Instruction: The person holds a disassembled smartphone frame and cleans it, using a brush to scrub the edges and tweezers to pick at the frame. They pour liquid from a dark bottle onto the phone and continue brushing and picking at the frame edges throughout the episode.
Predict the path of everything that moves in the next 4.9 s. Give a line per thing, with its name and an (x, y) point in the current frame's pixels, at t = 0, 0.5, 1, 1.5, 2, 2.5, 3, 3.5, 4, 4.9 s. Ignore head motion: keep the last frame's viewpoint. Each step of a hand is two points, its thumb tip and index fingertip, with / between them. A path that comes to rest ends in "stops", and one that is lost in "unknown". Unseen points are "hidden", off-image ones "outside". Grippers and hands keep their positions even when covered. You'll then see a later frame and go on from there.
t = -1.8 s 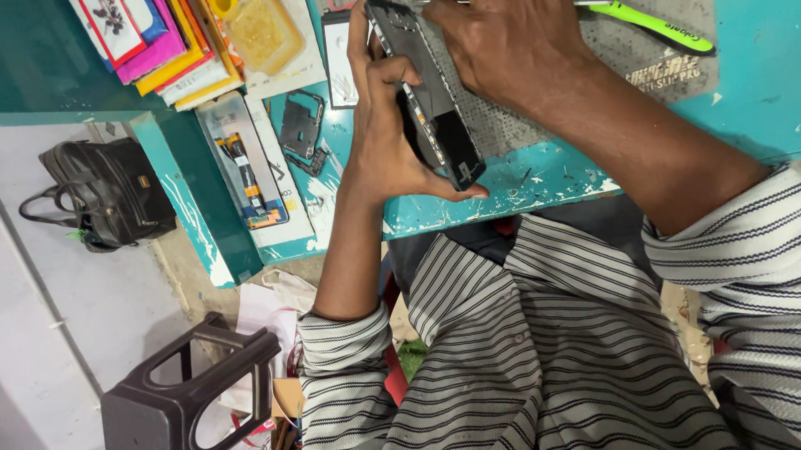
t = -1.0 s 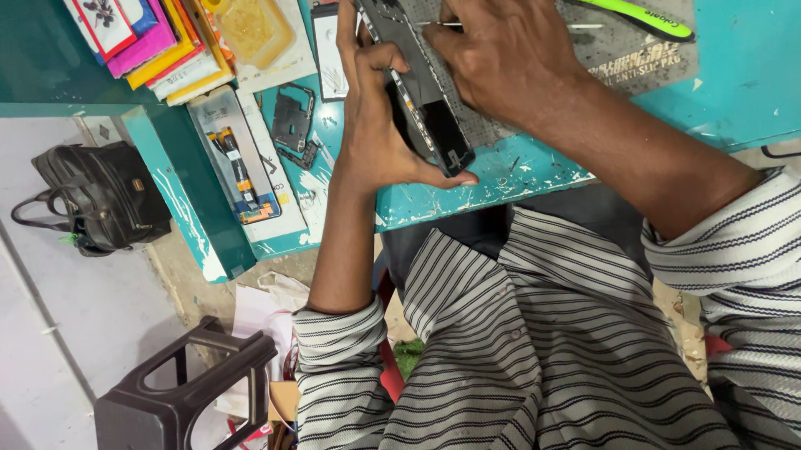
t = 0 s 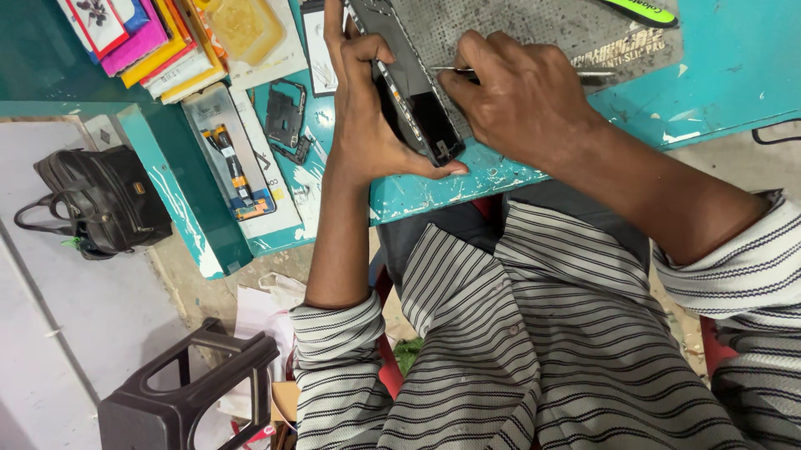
disassembled smartphone frame: (404, 74) (402, 72) (351, 117) (351, 113) (329, 108) (348, 108) (322, 103) (312, 102) stops
metal tweezers: (523, 71) (537, 91) (435, 85) stops
green and black toothbrush: (613, 3) (613, 3) outside (384, 24) (495, 109) (405, 66) (484, 126) (422, 57) stops
dark glue cleaner bottle: hidden hidden hidden outside outside outside outside hidden hidden (539, 53)
left hand: (466, 173)/(382, 42) (466, 170)/(382, 50) (419, 190)/(314, 129) (440, 204)/(326, 120) (420, 188)/(304, 120) (438, 196)/(323, 117) (425, 170)/(300, 119) (410, 167)/(281, 122) (415, 164)/(282, 120) (415, 165)/(289, 120)
right hand: (460, 89)/(450, 73) (473, 103)/(464, 92) outside (411, 46)/(354, 12) (532, 136)/(468, 102) (466, 84)/(413, 47) (498, 110)/(456, 80) outside unknown

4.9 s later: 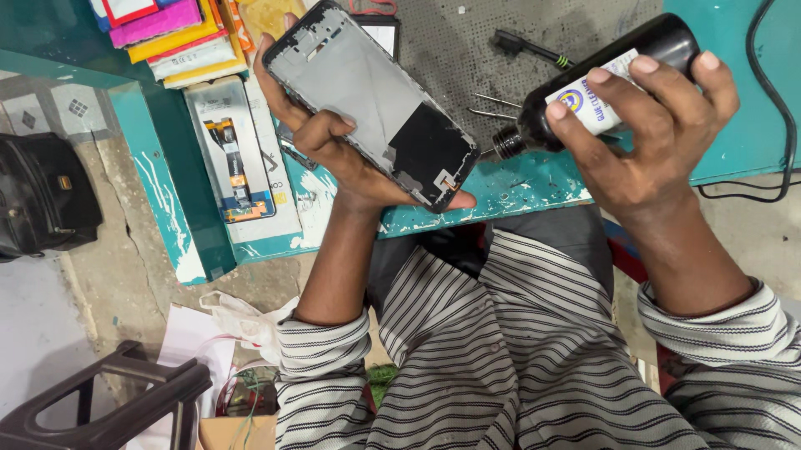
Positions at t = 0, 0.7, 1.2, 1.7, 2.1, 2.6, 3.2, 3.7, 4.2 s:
disassembled smartphone frame: (370, 106) (371, 108) (379, 103) (380, 102) (400, 95) (381, 108) (398, 153) (396, 154) (392, 158)
metal tweezers: (507, 109) (507, 109) (507, 109) (507, 109) (507, 109) (507, 109) (561, 97) (564, 109) (575, 97)
left hand: (458, 181)/(341, 121) (455, 183)/(345, 119) (473, 183)/(351, 122) (472, 181)/(352, 119) (471, 211)/(343, 110) (451, 169)/(380, 60) (460, 180)/(385, 98) (460, 178)/(392, 102) (457, 171)/(409, 101)

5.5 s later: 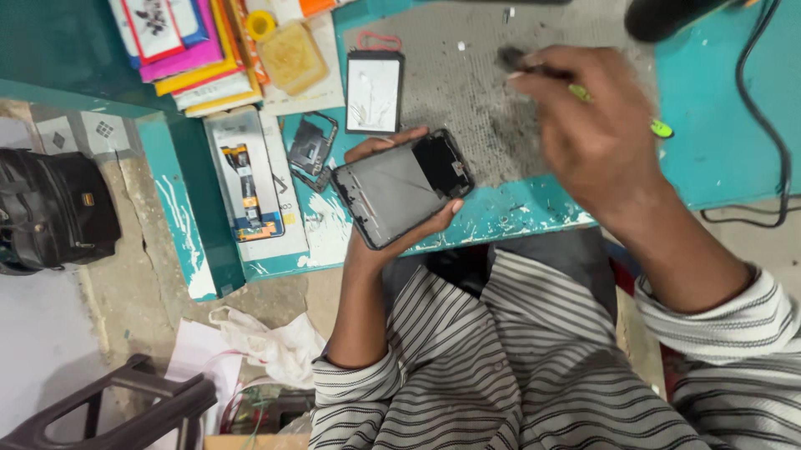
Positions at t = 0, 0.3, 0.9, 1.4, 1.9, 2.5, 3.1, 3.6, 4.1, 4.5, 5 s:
metal tweezers: hidden (648, 39) (586, 55) (526, 79) (522, 85) (519, 94) (524, 92) (522, 101) (520, 104) (520, 106) (519, 114)
left hand: (458, 203)/(389, 141) (463, 202)/(397, 139) (471, 195)/(407, 144) (468, 198)/(405, 145) (471, 198)/(419, 146) (468, 198)/(412, 146) (473, 197)/(423, 147) (472, 195)/(428, 149) (470, 195)/(429, 148) (471, 192)/(433, 153) (472, 198)/(436, 157)
right hand: (560, 105)/(533, 86) (629, 48)/outside (528, 70)/(521, 52) (475, 102)/(505, 76) (472, 106)/(500, 81) (469, 112)/(497, 91) (472, 108)/(500, 84) (474, 115)/(496, 95) (471, 117)/(492, 98) (471, 117)/(493, 98) (468, 125)/(491, 103)

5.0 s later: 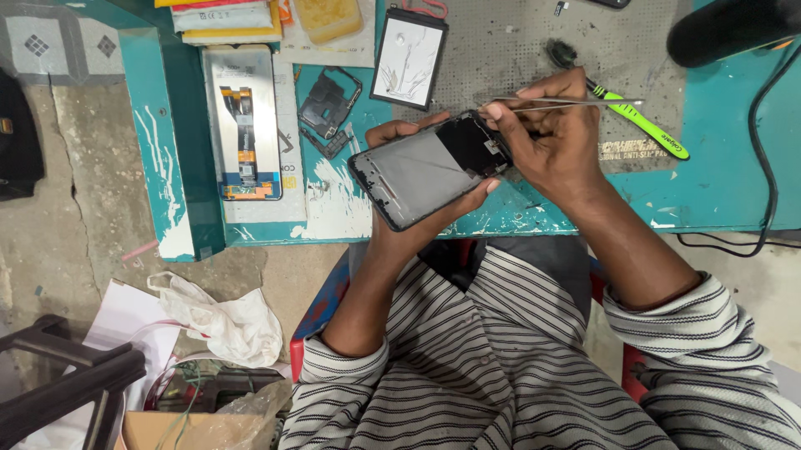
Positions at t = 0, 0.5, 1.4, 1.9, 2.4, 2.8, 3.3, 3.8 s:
left hand: (493, 184)/(467, 135) (495, 185)/(456, 127) (496, 187)/(451, 123) (495, 187)/(437, 119) (495, 188)/(440, 121) (494, 187)/(436, 120) stops

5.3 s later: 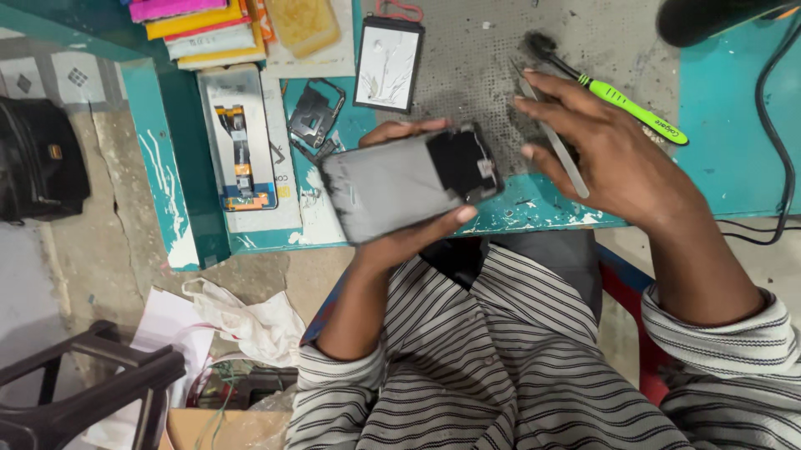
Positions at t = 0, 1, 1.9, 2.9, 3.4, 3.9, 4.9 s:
disassembled smartphone frame: (411, 183) (389, 176) (394, 191) (395, 189) (388, 179) (392, 178) (383, 176)
metal tweezers: (551, 131) (578, 117) (567, 162) (555, 176) (556, 171) (559, 174) (515, 199)
left hand: (471, 206)/(406, 118) (470, 158)/(412, 114) (469, 160)/(433, 122) (477, 156)/(443, 117) (471, 160)/(424, 120) (475, 162)/(423, 122) (466, 167)/(447, 131)
right hand: (526, 151)/(520, 101) (527, 117)/(554, 101) (501, 141)/(533, 134) (497, 142)/(504, 133) (496, 141)/(528, 138) (496, 142)/(529, 138) (472, 165)/(497, 157)

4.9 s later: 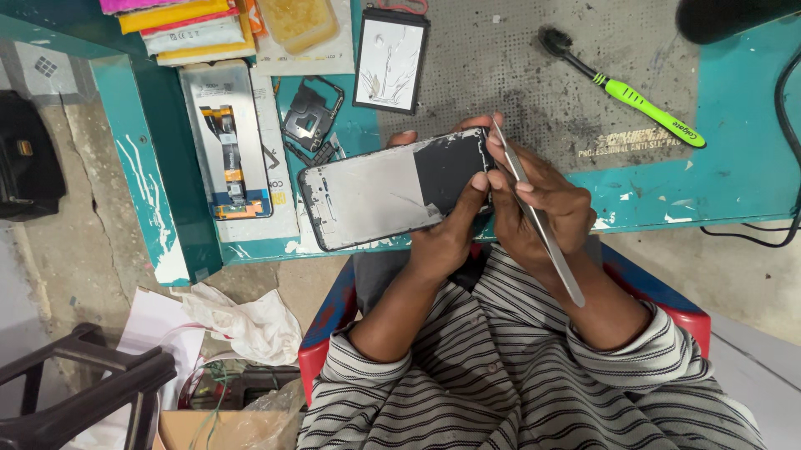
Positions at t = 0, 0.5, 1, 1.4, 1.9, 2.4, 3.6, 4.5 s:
disassembled smartphone frame: (396, 189) (396, 189) (394, 193) (398, 196) (397, 200) (398, 199) (410, 200) (442, 147)
metal tweezers: (539, 215) (534, 214) (535, 215) (548, 217) (544, 219) (538, 218) (649, 174) (585, 128)
left hand: (485, 178)/(464, 140) (488, 182)/(489, 151) (485, 178)/(441, 135) (491, 178)/(446, 139) (492, 178)/(462, 141) (491, 179)/(483, 144) (504, 176)/(466, 133) (538, 214)/(477, 115)
right hand: (492, 176)/(522, 171) (484, 177)/(515, 173) (488, 177)/(519, 174) (497, 186)/(525, 176) (494, 186)/(515, 176) (488, 184)/(510, 173) (585, 142)/(608, 135) (511, 225)/(508, 188)

